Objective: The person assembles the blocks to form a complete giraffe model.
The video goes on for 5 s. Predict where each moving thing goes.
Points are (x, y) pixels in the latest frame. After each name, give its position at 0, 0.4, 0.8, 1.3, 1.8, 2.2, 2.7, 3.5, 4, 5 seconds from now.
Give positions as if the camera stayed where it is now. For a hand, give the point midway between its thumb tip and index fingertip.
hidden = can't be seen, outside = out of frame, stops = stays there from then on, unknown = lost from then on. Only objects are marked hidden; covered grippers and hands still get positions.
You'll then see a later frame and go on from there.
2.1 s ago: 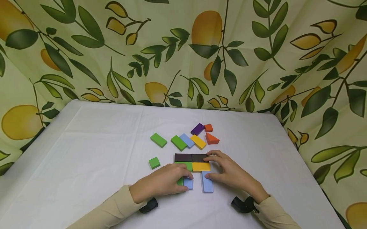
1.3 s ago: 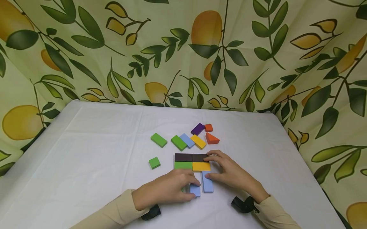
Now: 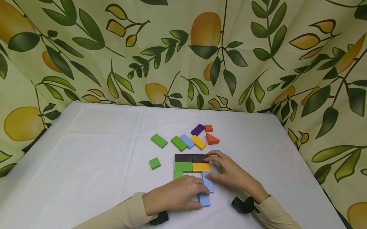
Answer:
small green square block: (155, 163) (155, 163) (155, 163) (155, 163) (155, 163) (155, 163) (155, 163) (154, 163) (155, 164) (172, 172)
left hand: (208, 203) (211, 201) (213, 201) (209, 195) (196, 182) (187, 179) (177, 171) (161, 168) (155, 168) (174, 175)

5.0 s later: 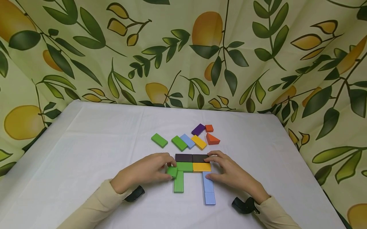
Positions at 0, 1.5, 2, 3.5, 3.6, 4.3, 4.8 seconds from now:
small green square block: (172, 172) (176, 179) (178, 191) (178, 198) stops
left hand: (174, 175) (178, 184) (180, 196) (181, 200) (181, 196) (183, 186) unknown

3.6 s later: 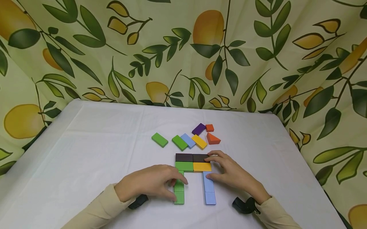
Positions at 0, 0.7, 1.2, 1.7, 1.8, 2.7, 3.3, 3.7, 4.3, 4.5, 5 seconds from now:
left hand: (182, 196) (184, 186) unknown
right hand: (207, 171) (206, 173) (206, 179) unknown

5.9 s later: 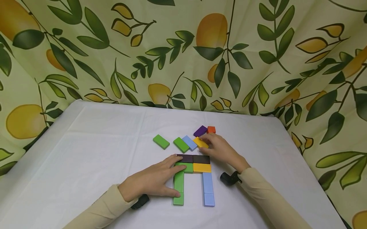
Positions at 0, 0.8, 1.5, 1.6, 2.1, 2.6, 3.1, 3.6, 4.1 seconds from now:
yellow rectangular block: (201, 143) (204, 144) (211, 147) (213, 147) (215, 150) (215, 152) (216, 155) (216, 157) (216, 159)
right hand: (201, 145) (204, 146) (211, 148) (212, 149) (214, 151) (213, 152) (217, 157) (217, 160) (217, 161)

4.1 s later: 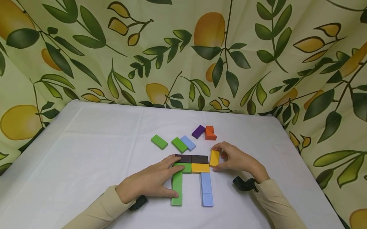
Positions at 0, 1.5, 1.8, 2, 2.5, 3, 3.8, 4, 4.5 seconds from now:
right hand: (215, 161) (214, 162) (214, 162) (214, 162) (215, 162) (214, 160) (198, 148) (195, 146) (189, 146)

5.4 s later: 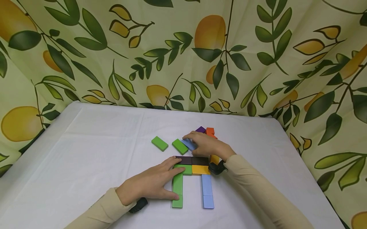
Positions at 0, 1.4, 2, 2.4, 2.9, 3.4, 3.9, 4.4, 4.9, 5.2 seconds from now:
light blue rectangular block: (189, 144) (200, 143) (208, 142) (213, 141) (218, 139) (222, 137) (222, 139) (222, 142) (220, 144) (219, 145)
right hand: (188, 147) (199, 143) (207, 142) (212, 141) (219, 139) (223, 136) (222, 139) (221, 140) (220, 143) (219, 143)

